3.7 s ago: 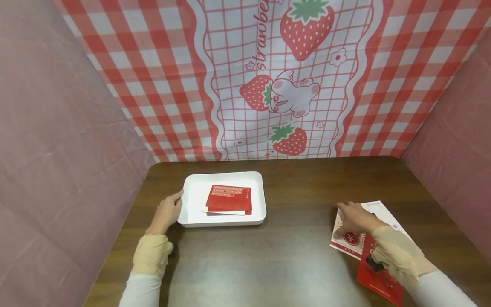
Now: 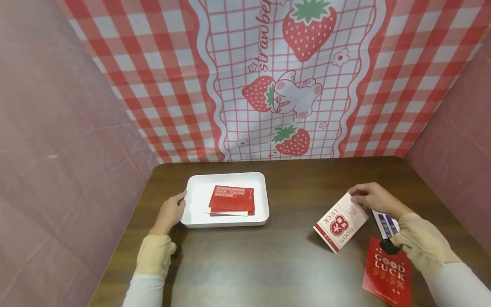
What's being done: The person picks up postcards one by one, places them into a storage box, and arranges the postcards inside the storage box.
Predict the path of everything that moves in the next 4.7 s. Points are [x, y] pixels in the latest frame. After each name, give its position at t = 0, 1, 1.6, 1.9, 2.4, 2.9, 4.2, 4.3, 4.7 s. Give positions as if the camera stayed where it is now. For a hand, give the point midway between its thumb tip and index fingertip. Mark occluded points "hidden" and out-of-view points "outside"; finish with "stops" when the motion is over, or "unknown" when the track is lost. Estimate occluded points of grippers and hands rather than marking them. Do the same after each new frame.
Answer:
cream GOOD LUCK postcard with red emblem: [342, 222] [330, 210] [322, 201] [320, 196] [315, 191] [307, 188] [281, 183] [279, 183] [272, 184]
right hand: [352, 197] [351, 191] [345, 186] [346, 185] [341, 180] [335, 177] [307, 172] [305, 172] [298, 172]

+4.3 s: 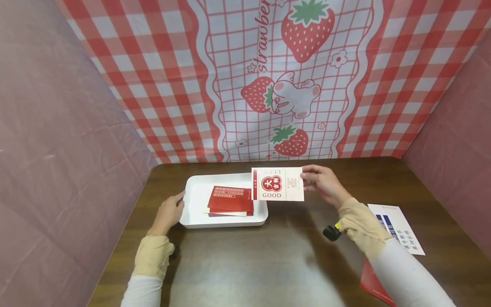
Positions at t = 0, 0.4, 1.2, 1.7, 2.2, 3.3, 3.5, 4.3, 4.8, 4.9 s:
cream GOOD LUCK postcard with red emblem: [278, 183] [270, 184] [256, 186] [246, 189] [238, 194] [231, 198] stops
right hand: [304, 173] [297, 173] [281, 175] [271, 178] [261, 182] [262, 183] [267, 183] [288, 182] [311, 184] [315, 185]

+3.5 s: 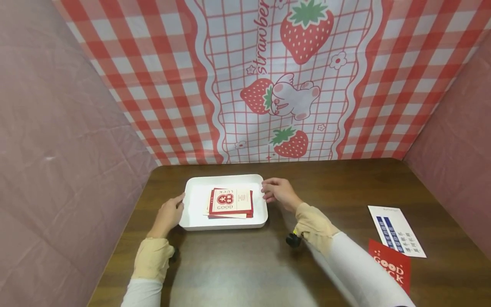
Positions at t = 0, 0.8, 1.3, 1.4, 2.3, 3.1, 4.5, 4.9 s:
right hand: [267, 184] [287, 183] [311, 186] [315, 187] [342, 194] [361, 204] [383, 219] [383, 218]

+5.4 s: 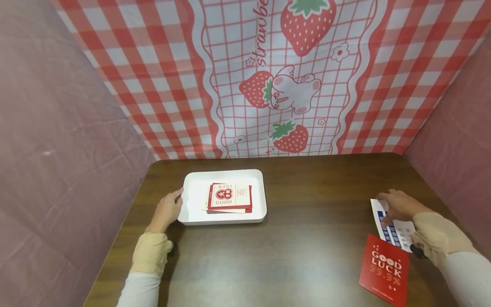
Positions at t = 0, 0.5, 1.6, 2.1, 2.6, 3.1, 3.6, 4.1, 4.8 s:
white postcard with blue text bars: [397, 224] [394, 221] [370, 199] [349, 193] [341, 186] [334, 185] [326, 180] [315, 179] [301, 181]
right hand: [381, 212] [383, 200] [383, 173] [370, 174] [363, 173] [357, 172] [350, 170] [339, 168] [326, 171]

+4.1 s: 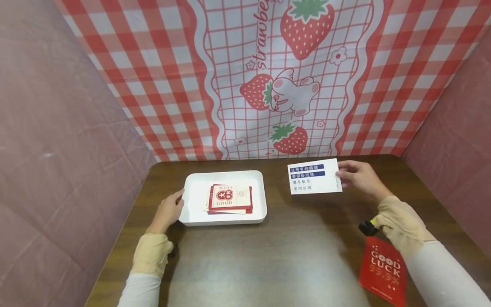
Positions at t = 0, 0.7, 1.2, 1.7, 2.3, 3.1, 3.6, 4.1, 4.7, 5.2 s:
white postcard with blue text bars: [315, 177] [300, 178] [289, 178] [277, 180] [266, 178] [245, 182] [236, 189] [230, 197] stops
right hand: [338, 169] [326, 171] [315, 172] [302, 174] [292, 173] [270, 177] [261, 182] [257, 187] [266, 186] [279, 191]

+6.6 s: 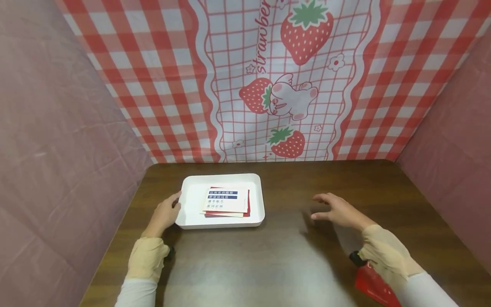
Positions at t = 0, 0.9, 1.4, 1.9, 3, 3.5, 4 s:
red GOOD LUCK 99.9% postcard: [376, 282] [376, 282] [376, 282] [376, 282] [381, 266] [379, 264] [372, 263]
right hand: [316, 207] [349, 225] [356, 240] unknown

